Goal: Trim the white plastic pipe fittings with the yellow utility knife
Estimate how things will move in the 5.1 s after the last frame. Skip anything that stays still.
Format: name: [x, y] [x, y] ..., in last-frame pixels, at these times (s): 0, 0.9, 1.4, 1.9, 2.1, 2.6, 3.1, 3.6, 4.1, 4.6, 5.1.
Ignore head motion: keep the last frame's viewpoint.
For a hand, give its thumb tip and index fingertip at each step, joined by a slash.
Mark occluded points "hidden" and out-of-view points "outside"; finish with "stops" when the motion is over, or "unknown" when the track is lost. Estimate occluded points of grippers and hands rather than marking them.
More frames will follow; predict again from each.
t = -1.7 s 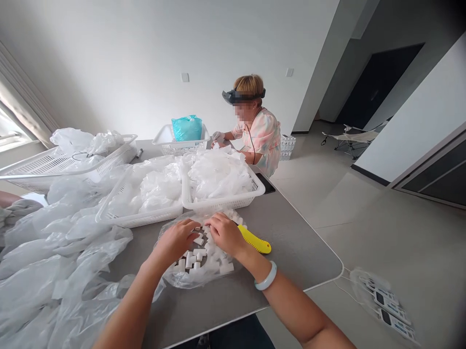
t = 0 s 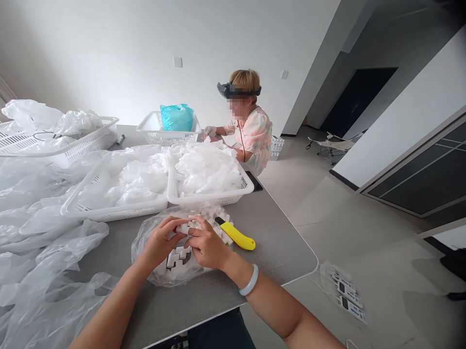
white plastic T-shaped pipe fitting: [187, 227] [186, 227] [187, 229] [186, 229] [185, 231] [164, 224] [184, 230] [184, 229] [185, 231] [159, 225] [173, 220]
left hand: [182, 229]/[188, 223] [184, 230]/[189, 223] [182, 230]/[193, 224] [180, 231]/[190, 227] [180, 231]/[189, 227] [170, 224]/[175, 220] [182, 230]/[188, 226] [181, 227]/[190, 227] [181, 228]/[189, 232] [172, 222]/[170, 220] [175, 218]/[177, 214]
right hand: [190, 244]/[181, 251] [191, 242]/[183, 248] [187, 241]/[176, 245] [183, 246]/[177, 253] [183, 246]/[178, 250] [188, 242]/[179, 246] [188, 246]/[182, 252] [181, 253]/[173, 256] [181, 252]/[177, 259] [185, 248]/[175, 250] [185, 248]/[172, 251]

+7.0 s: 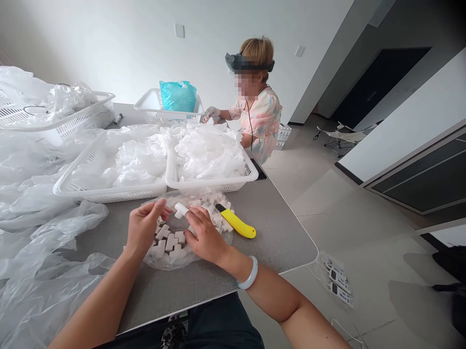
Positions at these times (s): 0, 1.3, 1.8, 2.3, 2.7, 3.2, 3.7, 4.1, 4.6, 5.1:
yellow utility knife: [236, 222] [236, 222] [236, 222] [236, 222] [236, 222] [236, 222] [236, 222] [236, 222] [239, 217] [212, 218]
white plastic T-shaped pipe fitting: [181, 210] [164, 202] [181, 211] [180, 211] [187, 215] [164, 209] [183, 209] [163, 202] [181, 208] [186, 211]
left hand: [166, 201]/[166, 213] [170, 204]/[164, 199] [182, 211]/[180, 213] [182, 213]/[183, 210] [187, 218]/[192, 217] [175, 206]/[173, 203] [185, 211]/[183, 204] [172, 202]/[165, 199] [182, 213]/[183, 198] [189, 218]/[190, 207]
right hand: [186, 229]/[175, 208] [192, 216]/[181, 211] [194, 222]/[178, 225] [194, 221]/[182, 210] [191, 226]/[179, 218] [188, 226]/[177, 205] [188, 232]/[177, 239] [202, 205]/[196, 208] [230, 210]/[223, 204] [196, 218]/[195, 217]

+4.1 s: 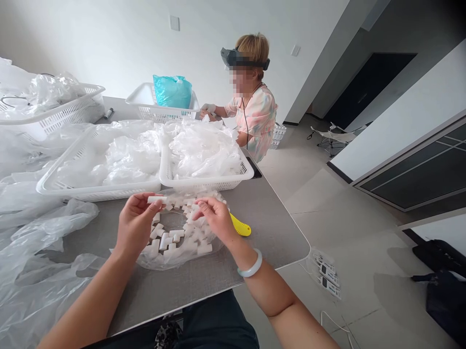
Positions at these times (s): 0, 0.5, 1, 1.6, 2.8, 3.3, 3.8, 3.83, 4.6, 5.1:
yellow utility knife: [235, 223] [234, 215] [207, 217] [204, 225] [208, 223] stops
white plastic T-shaped pipe fitting: [157, 201] [175, 206] [180, 210] [181, 214] [183, 215] [185, 214] [182, 214] stops
left hand: [166, 201]/[158, 198] [176, 212]/[177, 197] [184, 217]/[184, 206] [184, 221]/[184, 208] [188, 225]/[188, 210] [188, 222]/[190, 214] [183, 220]/[185, 212] [183, 220]/[185, 213] [181, 220]/[183, 213] [179, 218]/[185, 208]
right hand: [197, 204]/[190, 207] [225, 209]/[218, 203] [190, 217]/[189, 216] [175, 225]/[192, 226] [178, 223]/[195, 226] [179, 222]/[196, 228] [179, 222]/[196, 226] [179, 223]/[196, 225] stops

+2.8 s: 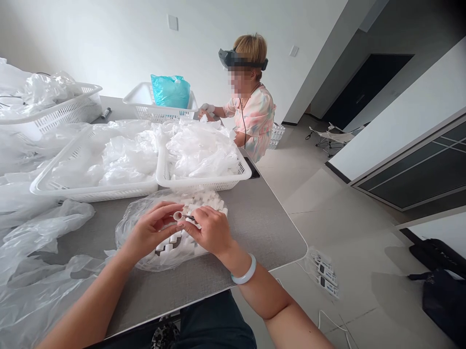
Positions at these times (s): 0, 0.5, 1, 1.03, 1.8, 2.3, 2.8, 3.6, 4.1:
left hand: [184, 226]/[185, 211] [184, 223]/[186, 214] [179, 221]/[182, 213] [179, 221]/[181, 213] [177, 221]/[179, 214] stops

